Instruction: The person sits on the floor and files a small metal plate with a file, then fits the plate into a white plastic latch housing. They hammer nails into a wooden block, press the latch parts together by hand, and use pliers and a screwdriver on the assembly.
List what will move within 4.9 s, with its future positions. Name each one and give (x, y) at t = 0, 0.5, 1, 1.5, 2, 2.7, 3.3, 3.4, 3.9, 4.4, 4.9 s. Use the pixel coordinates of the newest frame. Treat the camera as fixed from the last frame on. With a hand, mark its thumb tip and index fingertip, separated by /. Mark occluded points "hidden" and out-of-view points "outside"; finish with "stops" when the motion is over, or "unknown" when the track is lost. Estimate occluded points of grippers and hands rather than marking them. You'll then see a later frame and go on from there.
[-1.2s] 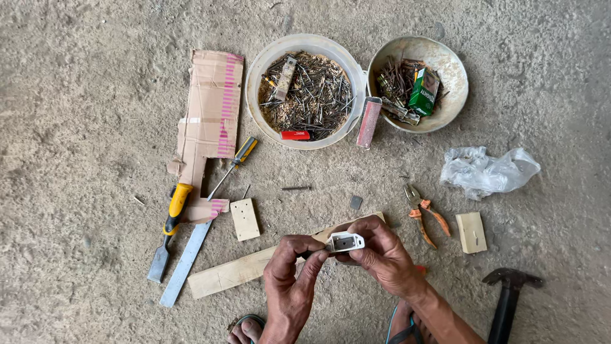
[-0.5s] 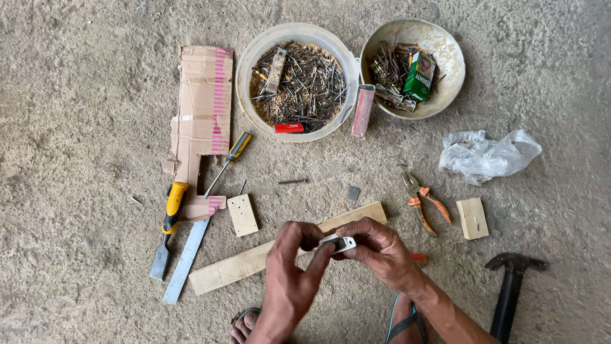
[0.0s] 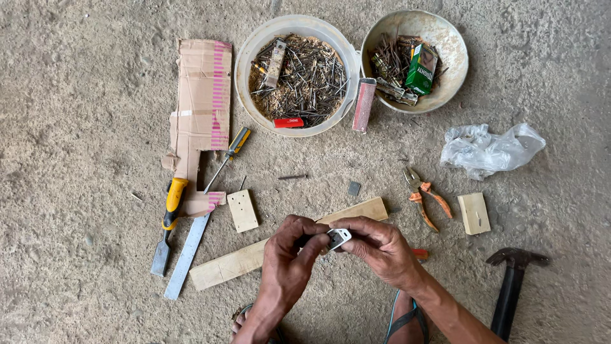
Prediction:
white plastic latch housing: (336, 239) (340, 234) (339, 234) (333, 236) (336, 238) (331, 236) (338, 235) (340, 236) (336, 233) (331, 230) (326, 229)
left hand: (324, 240)/(327, 239) (327, 246)/(327, 227) (330, 241)/(326, 238) (325, 242)/(320, 233) (327, 240)/(320, 229) (315, 236)/(323, 229) (332, 250)/(329, 234) (333, 249)/(331, 234) (328, 245)/(326, 233) (325, 237)/(318, 226) (316, 239)/(315, 238)
right hand: (346, 246)/(336, 228) (348, 244)/(338, 223) (344, 246)/(337, 226) (340, 246)/(337, 227) (342, 248)/(336, 230) (344, 237)/(333, 221) (343, 237)/(338, 227) (343, 238)/(339, 229) (342, 234)/(334, 226) (337, 242)/(331, 222) (333, 244)/(330, 227)

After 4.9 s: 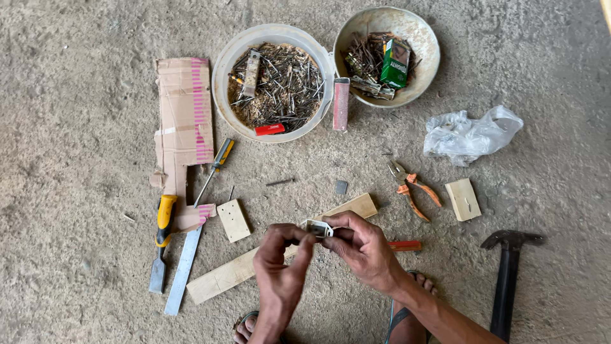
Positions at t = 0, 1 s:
white plastic latch housing: (318, 229) (335, 224)
left hand: (309, 240)/(308, 239) (279, 239)/(281, 237)
right hand: (326, 244)/(323, 227) (340, 227)/(335, 215)

